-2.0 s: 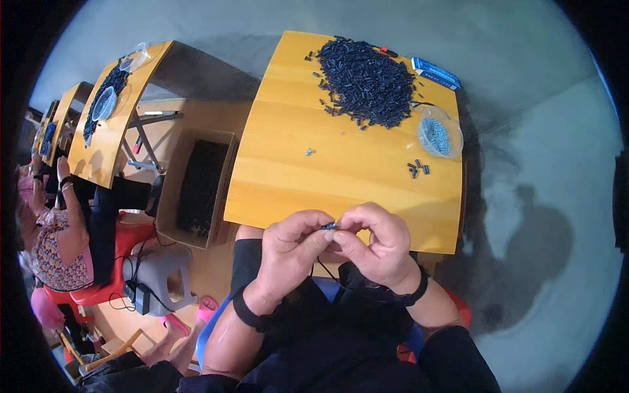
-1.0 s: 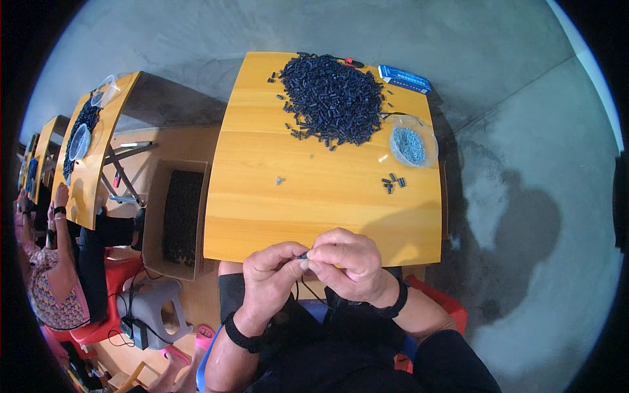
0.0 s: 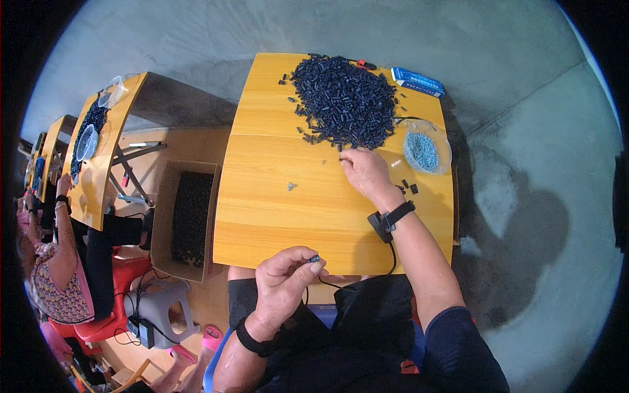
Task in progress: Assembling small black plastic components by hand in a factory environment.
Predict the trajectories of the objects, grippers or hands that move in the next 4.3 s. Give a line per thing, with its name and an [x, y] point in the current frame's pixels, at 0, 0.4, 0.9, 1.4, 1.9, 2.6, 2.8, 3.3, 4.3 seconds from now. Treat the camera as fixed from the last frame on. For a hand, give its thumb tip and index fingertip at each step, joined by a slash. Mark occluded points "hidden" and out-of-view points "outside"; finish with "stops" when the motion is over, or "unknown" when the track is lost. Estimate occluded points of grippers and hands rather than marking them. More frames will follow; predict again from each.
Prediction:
black plastic housing with blue insert: [314, 258] [311, 256] [308, 253] [308, 251] [309, 252] [324, 274] [327, 281] [331, 288] [335, 289]
small black plastic plug: hidden hidden hidden hidden [354, 160] [358, 253] [357, 273] [349, 287] [344, 291]
left hand: [316, 265]/[317, 257] [314, 263]/[313, 253] [312, 259]/[309, 250] [310, 259]/[309, 250] [311, 259]/[310, 249] [326, 281]/[324, 270] [328, 290]/[328, 278] [330, 296]/[331, 285] [334, 296]/[336, 286]
right hand: [346, 161]/[344, 156] [351, 156]/[347, 147] [339, 150]/[340, 147] [335, 142]/[341, 146] [355, 160]/[355, 162] [369, 248]/[366, 243] [367, 271]/[361, 264] [360, 287]/[355, 282] [352, 291]/[350, 288]

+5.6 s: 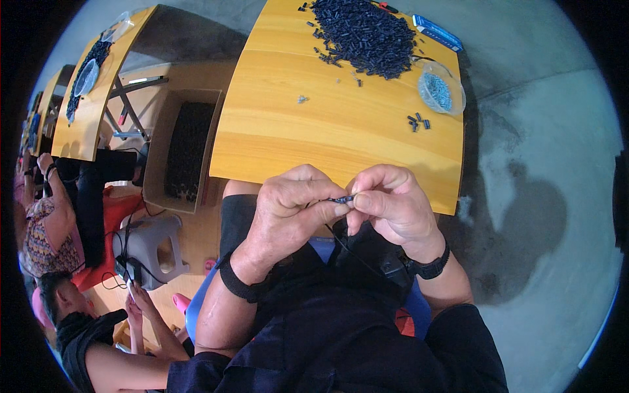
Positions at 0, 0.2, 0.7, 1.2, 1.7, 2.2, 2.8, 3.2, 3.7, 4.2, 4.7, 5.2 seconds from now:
black plastic housing with blue insert: [341, 199] [339, 200] [343, 202] [345, 200] [342, 201] [342, 205] [349, 216] [354, 224] [349, 214] [351, 222] [356, 218] [357, 198]
small black plastic plug: [350, 197] [350, 199] [352, 201] [353, 200] [351, 201] [350, 206] [356, 218] hidden hidden hidden hidden hidden
left hand: [342, 209]/[343, 199] [343, 209]/[343, 198] [350, 214]/[353, 198] [346, 207]/[350, 195] [345, 213]/[349, 203] [347, 215]/[348, 204] [357, 231]/[355, 218] unknown
right hand: [364, 196]/[357, 195] [362, 197]/[355, 193] [366, 200]/[359, 194] [365, 199]/[359, 191] [364, 198]/[358, 194] [364, 203]/[351, 194] [367, 217]/[338, 224] [366, 224]/[334, 234] [362, 205]/[319, 220] [362, 216]/[338, 238] [373, 209]/[326, 227] [371, 183]/[346, 218]

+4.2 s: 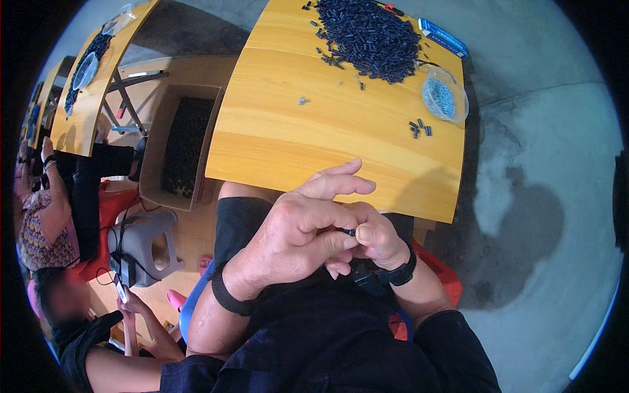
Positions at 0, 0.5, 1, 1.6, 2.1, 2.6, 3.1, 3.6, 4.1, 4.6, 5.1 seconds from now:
black plastic housing with blue insert: [349, 232] [354, 228] [356, 207] hidden hidden hidden hidden hidden hidden hidden hidden
left hand: [352, 241]/[360, 229] [361, 236]/[368, 225] [363, 224]/[365, 196] [353, 198]/[359, 184] [317, 170]/[314, 161] [284, 126]/[280, 119] [285, 120]/[282, 113] stops
right hand: [361, 227]/[335, 247] [372, 221]/[323, 236] [371, 192]/[344, 227] [367, 176]/[334, 191] [389, 141]/[398, 151] [406, 124]/[415, 128] [367, 107]/[368, 107] [367, 89]/[369, 90] [365, 93]/[371, 95] [362, 90]/[372, 92] [346, 52]/[344, 54]

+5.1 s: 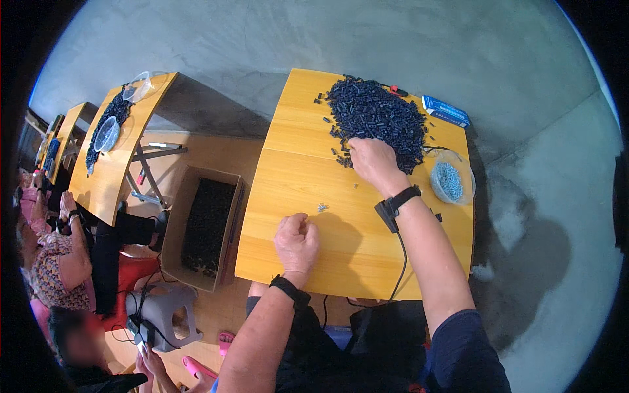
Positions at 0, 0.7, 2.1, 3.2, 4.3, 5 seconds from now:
black plastic housing: hidden hidden [335, 248] [326, 243] [338, 247] [366, 283]
left hand: [308, 223]/[305, 219] [308, 224]/[305, 219] [333, 251]/[335, 251] [320, 243]/[326, 240] [338, 252]/[341, 244] [362, 289]/[369, 277]
right hand: [357, 149]/[356, 150] [359, 147]/[360, 149] [359, 188]/[363, 191] [378, 193]/[376, 188] [387, 212]/[381, 213] [404, 266]/[395, 261]

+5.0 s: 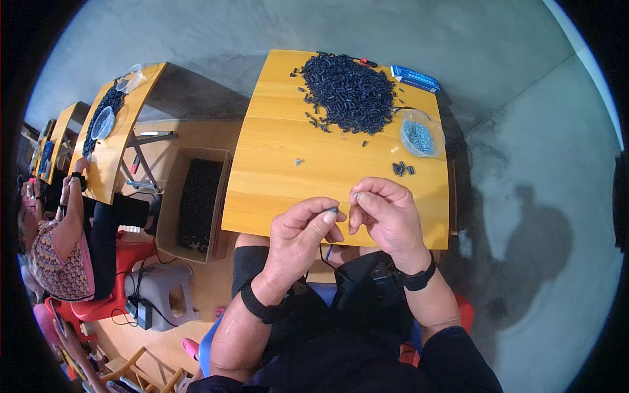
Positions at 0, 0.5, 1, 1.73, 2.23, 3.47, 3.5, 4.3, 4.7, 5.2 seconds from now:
black plastic housing: [333, 210] [338, 225] [332, 235] [336, 236] [338, 238] [316, 217] [315, 218] [309, 214] [311, 214] [314, 216]
tiny metal spring: [355, 196] [349, 223] [339, 236] hidden hidden hidden hidden hidden hidden hidden
left hand: [330, 215]/[336, 205] [334, 231]/[341, 220] [332, 241]/[336, 228] [334, 242]/[340, 231] [336, 246]/[343, 232] [314, 224]/[318, 213] [313, 224]/[317, 213] [309, 221]/[311, 207] [311, 221]/[313, 209] [315, 226]/[316, 212]
right hand: [367, 192]/[358, 188] [360, 222]/[352, 219] [350, 238]/[342, 234] [353, 233]/[345, 229] [354, 235]/[345, 232] [351, 212]/[342, 213] [349, 204]/[341, 205] [332, 146]/[331, 147] [334, 147]/[335, 148] [335, 146]/[336, 146]

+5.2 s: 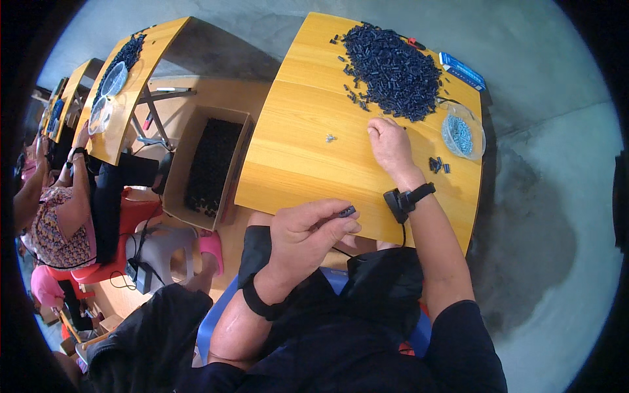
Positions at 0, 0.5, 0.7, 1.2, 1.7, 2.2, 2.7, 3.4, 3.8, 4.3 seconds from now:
black plastic housing: [347, 211] [347, 212] [346, 210] [321, 190] [337, 184] [342, 194] [335, 180] [334, 103] [329, 98] [323, 93]
left hand: [347, 223]/[350, 207] [347, 223]/[349, 206] [345, 218]/[348, 203] [320, 196]/[324, 187] [335, 190]/[336, 178] [339, 200]/[348, 187] [327, 181]/[337, 172] [331, 103]/[331, 103] [329, 99]/[327, 97] [326, 99]/[320, 94]
right hand: [372, 127]/[373, 127] [369, 128]/[369, 126] [371, 127]/[371, 126] [404, 138]/[404, 135] [405, 131]/[408, 132] [403, 134]/[405, 135] [397, 142]/[394, 141] [392, 140]/[393, 142] [398, 131]/[400, 131] [393, 120]/[393, 113]

